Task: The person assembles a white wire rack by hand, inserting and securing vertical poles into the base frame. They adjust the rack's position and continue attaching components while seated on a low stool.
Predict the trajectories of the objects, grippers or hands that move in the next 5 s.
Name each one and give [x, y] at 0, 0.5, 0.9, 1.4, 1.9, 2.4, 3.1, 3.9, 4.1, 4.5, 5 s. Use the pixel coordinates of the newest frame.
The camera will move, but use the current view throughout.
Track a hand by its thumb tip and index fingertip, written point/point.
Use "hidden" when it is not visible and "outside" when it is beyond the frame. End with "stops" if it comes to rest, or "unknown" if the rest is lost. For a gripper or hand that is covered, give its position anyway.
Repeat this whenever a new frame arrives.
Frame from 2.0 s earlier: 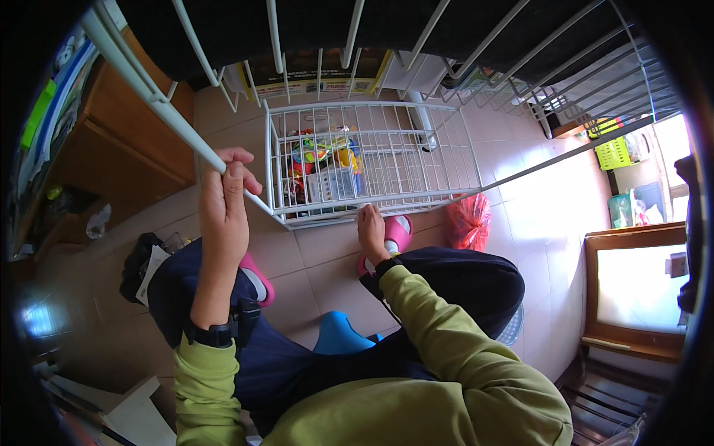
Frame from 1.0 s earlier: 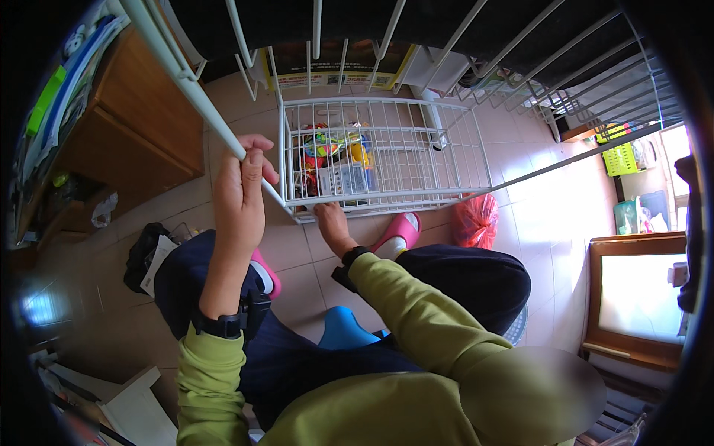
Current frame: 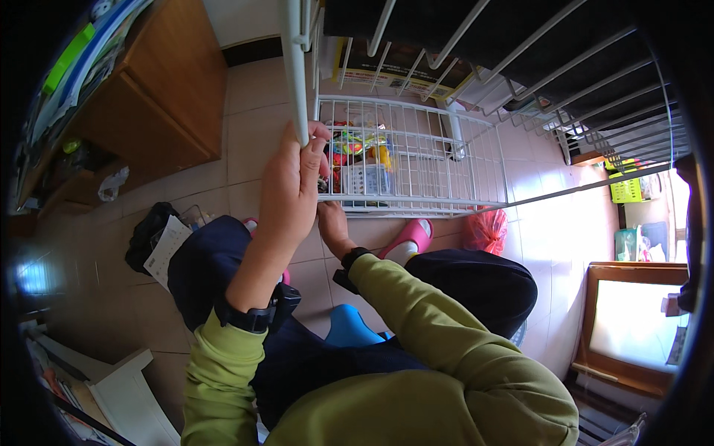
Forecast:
white wet wipe: hidden hidden hidden hidden hidden [336, 210] [373, 210] [382, 234] [365, 242] [359, 235] [381, 235]
left hand: [320, 140]/[328, 138] [321, 139]/[329, 137] [322, 137]/[330, 135] [321, 137]/[330, 135] [320, 138]/[330, 134] [321, 137]/[330, 136] [322, 136]/[330, 136] [319, 224]/[298, 224] [351, 243]/[336, 238] [343, 231]/[336, 232] [314, 224]/[304, 220]
right hand: [320, 212]/[318, 212] [328, 210]/[325, 207] [324, 210]/[321, 206] [325, 207]/[321, 202] [319, 209]/[317, 201] [343, 212]/[340, 205] [383, 210]/[378, 205] [396, 226]/[374, 223] [395, 223]/[359, 228] [376, 236]/[360, 233] [388, 229]/[386, 224]

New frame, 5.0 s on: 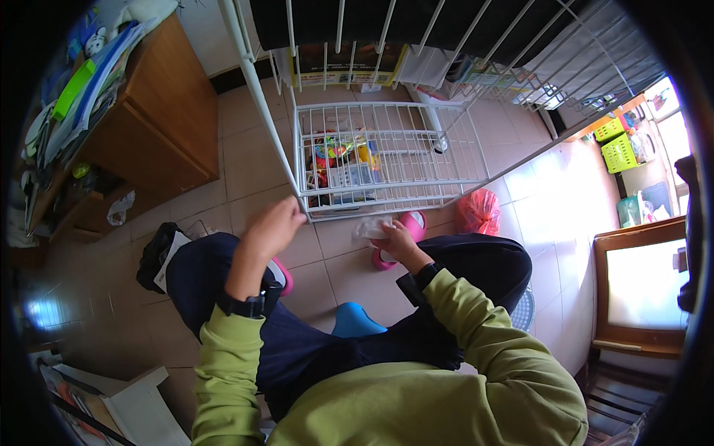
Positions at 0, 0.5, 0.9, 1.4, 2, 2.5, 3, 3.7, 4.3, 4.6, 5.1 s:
white wet wipe: [373, 229] [310, 210] hidden hidden hidden hidden hidden hidden hidden hidden hidden
left hand: [302, 217]/[293, 214] [285, 152]/[283, 127] [284, 141]/[286, 131] stops
right hand: [378, 222]/[376, 218] [314, 219]/[308, 210] [315, 213]/[313, 213] [362, 210]/[358, 205] [341, 212]/[337, 207] [346, 209]/[340, 205] [315, 211]/[314, 213] [343, 209]/[340, 210] [315, 210]/[311, 204] [313, 219]/[308, 212] [347, 215]/[342, 209]

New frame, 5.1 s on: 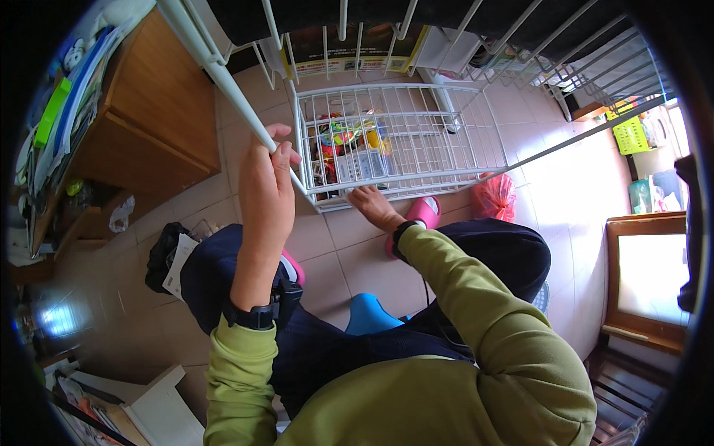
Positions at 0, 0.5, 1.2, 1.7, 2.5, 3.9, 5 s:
right hand: [357, 205]/[352, 199] [343, 206]/[337, 198] [343, 203]/[339, 199] [389, 197]/[384, 191] [343, 202]/[339, 197] [397, 193]/[390, 190] [463, 186]/[462, 182]

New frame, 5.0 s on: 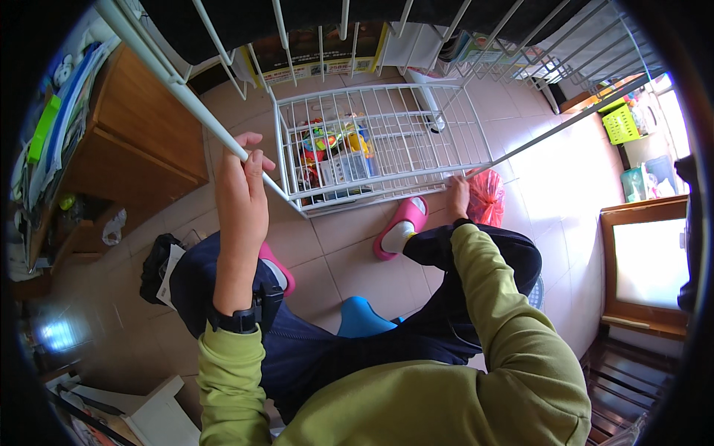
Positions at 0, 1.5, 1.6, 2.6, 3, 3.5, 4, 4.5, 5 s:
white wet wipe: hidden [380, 203] [382, 202] [370, 207] [370, 210] [432, 198] [394, 205] hidden hidden
left hand: [256, 152]/[260, 140] [253, 150]/[258, 139] [252, 151]/[258, 140] [258, 154]/[262, 145] [259, 154]/[263, 145] [262, 156]/[264, 149] [277, 163]/[276, 164] [291, 157]/[291, 147] [297, 156]/[295, 142]
right hand: [450, 185]/[448, 180] [374, 204]/[379, 198] [380, 205]/[383, 203] [373, 200]/[370, 197] [376, 192]/[374, 193] [406, 191]/[413, 186] [367, 206]/[381, 190] [337, 217]/[340, 205] [329, 223]/[326, 214]

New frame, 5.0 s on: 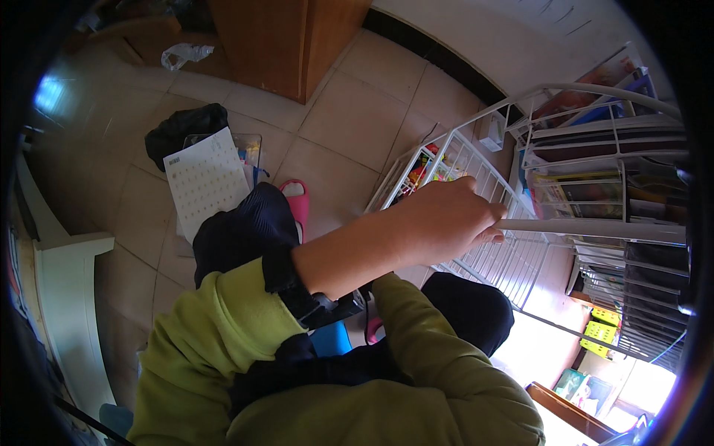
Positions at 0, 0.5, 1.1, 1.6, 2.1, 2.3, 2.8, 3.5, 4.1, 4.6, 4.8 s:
white wet wipe: hidden hidden [393, 263] [391, 293] [559, 404] [569, 397] [436, 313] [409, 287] [408, 280] [409, 268] [390, 246]
left hand: [496, 244]/[490, 219] [456, 235]/[457, 215] [436, 218]/[432, 213] [402, 203]/[427, 176] unknown
right hand: [369, 237]/[372, 226] [377, 240]/[375, 231] [395, 257]/[397, 256] [391, 290]/[392, 284] [561, 409]/[570, 395] [570, 401]/[579, 392] [436, 310]/[438, 303] [411, 286]/[411, 279] [411, 281]/[412, 272] [410, 261]/[408, 253] [398, 251]/[390, 244]

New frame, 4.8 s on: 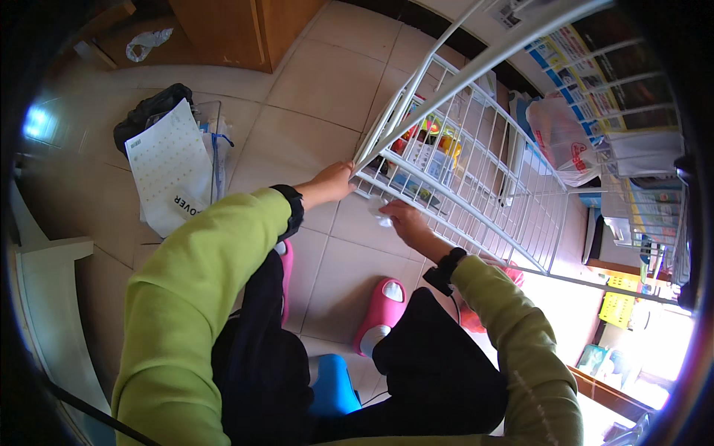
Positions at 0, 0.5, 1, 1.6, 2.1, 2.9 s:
white wet wipe: [380, 212] hidden hidden [349, 196] [378, 209] [404, 223]
right hand: [390, 217]/[380, 209] [363, 208]/[353, 190] [362, 206]/[353, 190] [357, 199]/[351, 188] [388, 213]/[382, 207] [415, 227]/[410, 222]

